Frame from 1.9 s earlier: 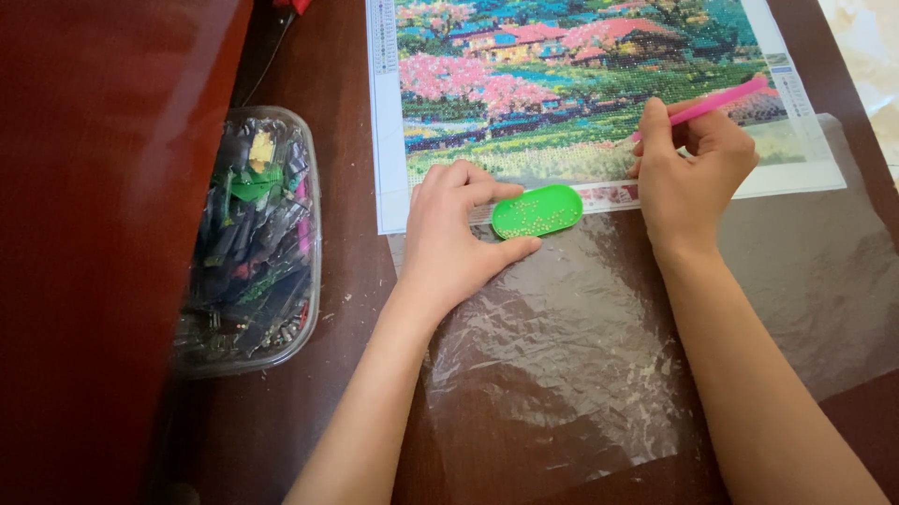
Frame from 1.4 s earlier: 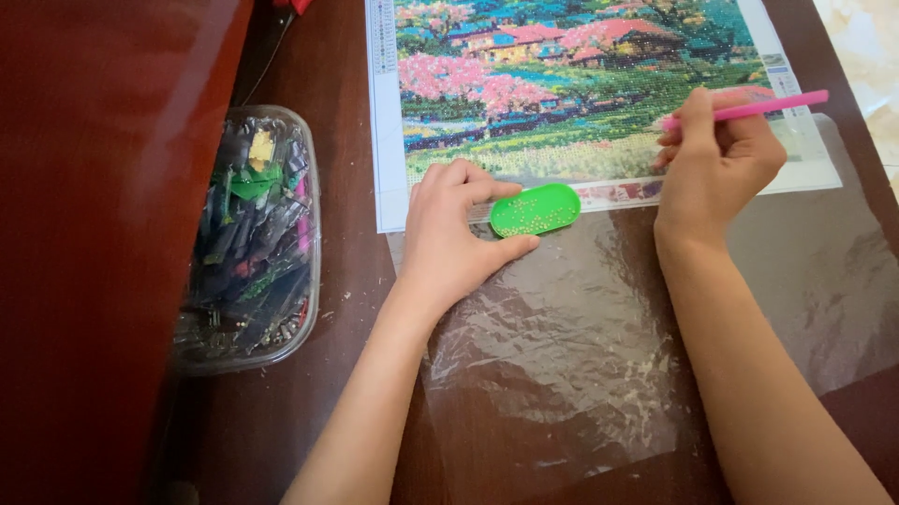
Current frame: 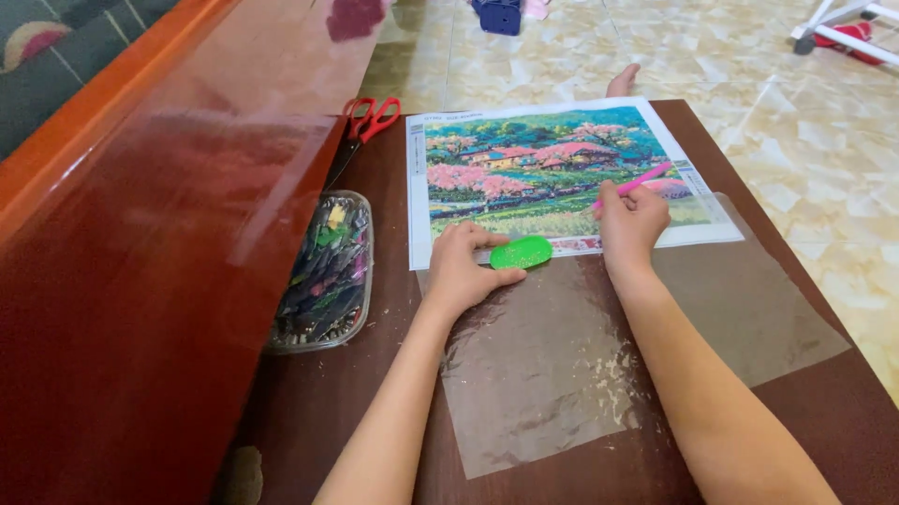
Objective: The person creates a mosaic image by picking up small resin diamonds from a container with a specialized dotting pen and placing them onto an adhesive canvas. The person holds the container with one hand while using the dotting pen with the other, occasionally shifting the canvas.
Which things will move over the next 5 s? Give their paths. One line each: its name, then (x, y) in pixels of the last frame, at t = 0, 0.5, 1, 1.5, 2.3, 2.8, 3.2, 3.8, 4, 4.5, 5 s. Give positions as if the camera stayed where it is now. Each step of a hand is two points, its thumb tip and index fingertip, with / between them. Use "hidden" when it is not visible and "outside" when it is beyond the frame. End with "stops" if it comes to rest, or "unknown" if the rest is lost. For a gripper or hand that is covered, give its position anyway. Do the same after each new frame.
pink dotting pen: (631, 185) (626, 184) (629, 184) (628, 184) (629, 184) (638, 181) (627, 193) (616, 186) (581, 202) (557, 212) (580, 206)
left hand: (520, 278)/(505, 243) (521, 275)/(504, 241) (519, 274)/(503, 238) (519, 274)/(503, 239) (517, 271)/(504, 235) stops
right hand: (606, 187)/(600, 200) (601, 185)/(596, 199) (603, 184)/(597, 196) (604, 181)/(599, 194) (606, 181)/(599, 193) (613, 173)/(605, 173) (598, 176)/(602, 171) (583, 181)/(587, 178) (547, 195)/(542, 215) (530, 211)/(530, 222) (548, 198)/(546, 214)

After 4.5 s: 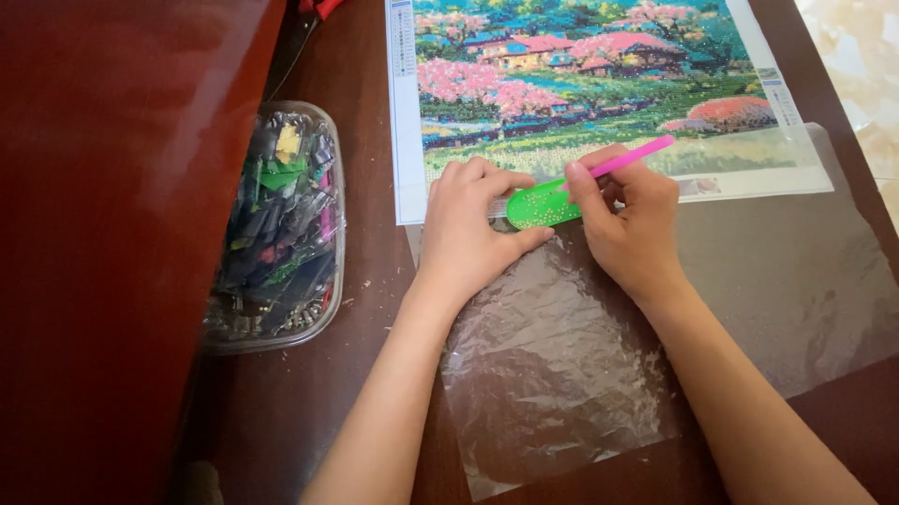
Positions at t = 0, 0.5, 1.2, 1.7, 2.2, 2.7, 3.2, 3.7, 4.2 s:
pink dotting pen: (615, 164) (651, 155) (673, 116) (685, 119) (699, 120) (693, 119) (683, 121) (737, 125) (624, 157)
right hand: (574, 162)/(572, 178) (601, 142)/(597, 165) (635, 109)/(624, 135) (656, 110)/(635, 131) (668, 114)/(643, 135) (661, 113)/(639, 133) (653, 116)/(632, 135) (700, 108)/(687, 124) (581, 165)/(586, 187)

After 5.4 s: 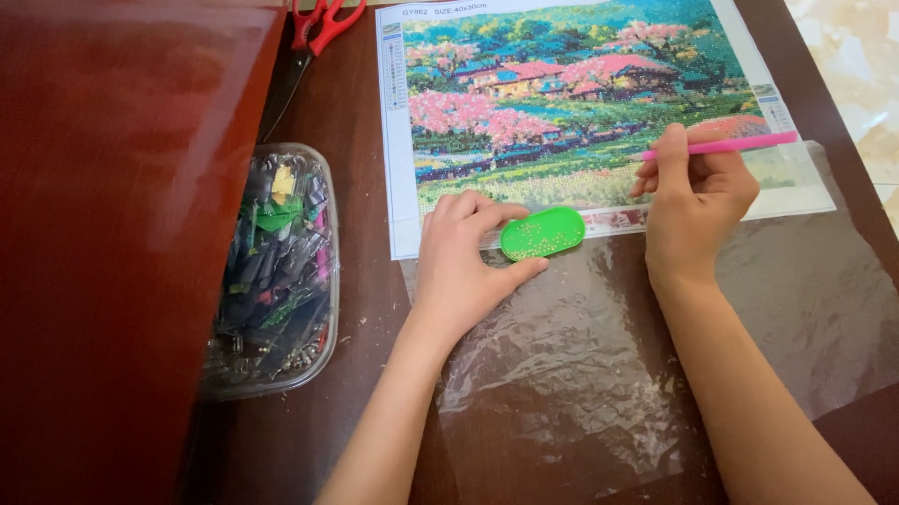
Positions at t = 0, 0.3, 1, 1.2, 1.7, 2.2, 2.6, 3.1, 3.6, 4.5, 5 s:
pink dotting pen: (714, 147) (731, 150) (668, 145) (667, 145) (711, 148) (601, 199) (593, 200) (600, 198) (759, 123) (694, 138) (686, 138)
right hand: (673, 131)/(664, 152) (690, 131)/(675, 144) (632, 140)/(618, 169) (631, 143)/(618, 165) (668, 133)/(657, 157) (561, 197)/(560, 217) (558, 197)/(557, 210) (563, 194)/(562, 207) (712, 109)/(705, 128) (652, 139)/(647, 157) (647, 140)/(644, 156)

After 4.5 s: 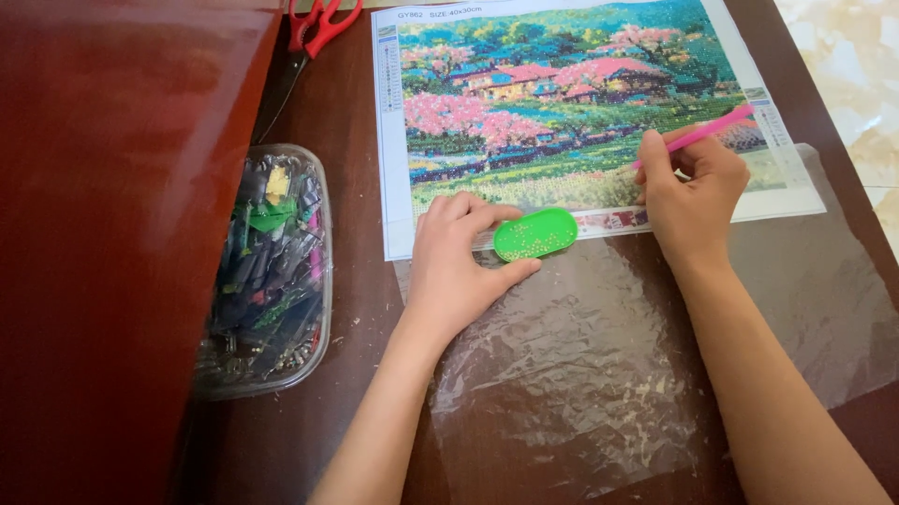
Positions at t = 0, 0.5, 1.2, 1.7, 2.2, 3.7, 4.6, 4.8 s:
pink dotting pen: (691, 137) (684, 137) (717, 161) (711, 203) (673, 199) (619, 216) (641, 201) (642, 201)
green oval diamond tray: (535, 234) (535, 234) (536, 237) (590, 230) (561, 240) (558, 259) stops
landscape diamond painting canvas with clear cover film: (569, 114) (569, 114) (564, 122) (552, 126) (537, 130) (536, 141) stops
left hand: (535, 266)/(518, 218) (537, 266)/(519, 219) (526, 271)/(515, 220) (591, 266)/(570, 216) (560, 275)/(550, 224) (555, 292)/(549, 240) stops
right hand: (650, 139)/(644, 156) (645, 140)/(641, 155) (683, 149)/(666, 169) (687, 176)/(664, 194) (640, 181)/(623, 202) (578, 223)/(576, 247) (607, 201)/(597, 223) (610, 198)/(598, 221)

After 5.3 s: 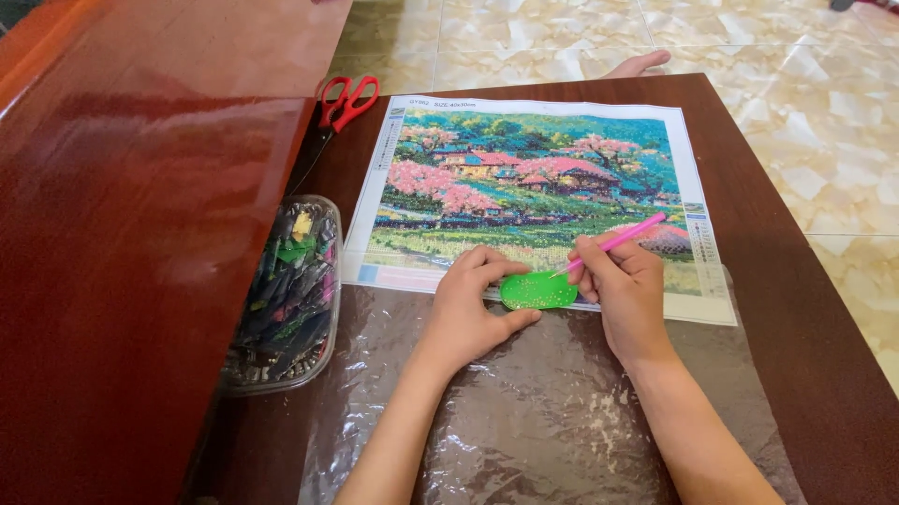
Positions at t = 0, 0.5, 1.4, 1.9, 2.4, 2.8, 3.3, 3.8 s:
pink dotting pen: (611, 244) (620, 243) (640, 240) (644, 223) (626, 223) (659, 227) (664, 227) (671, 228)
right hand: (584, 238)/(575, 258) (590, 238)/(582, 258) (611, 228)/(599, 244) (613, 211)/(603, 228) (593, 214)/(583, 228) (628, 211)/(613, 228) (630, 211)/(615, 228) (638, 213)/(624, 229)

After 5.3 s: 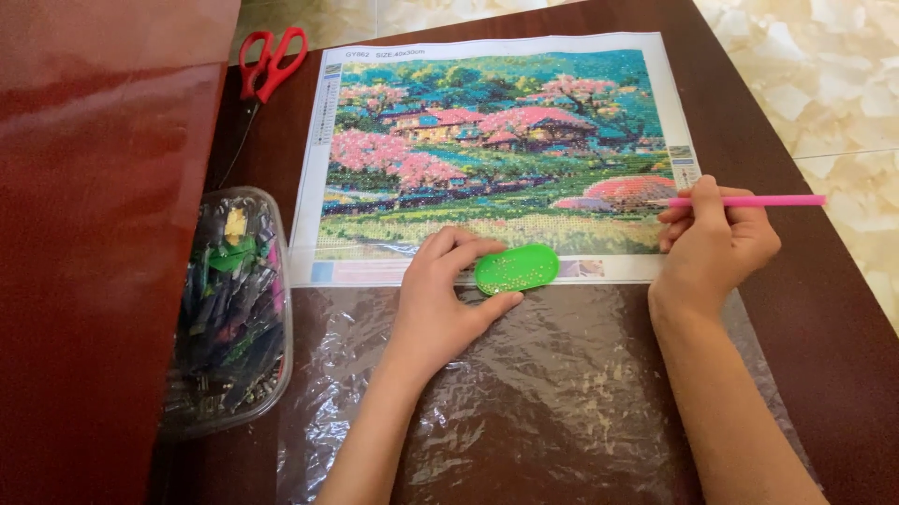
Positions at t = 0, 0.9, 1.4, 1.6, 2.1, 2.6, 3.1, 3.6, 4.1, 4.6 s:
pink dotting pen: (742, 202) (569, 264) (623, 212) (652, 200) stops
right hand: (710, 181)/(693, 196) (522, 230)/(517, 252) (582, 201)/(569, 222) (620, 182)/(603, 197) stops

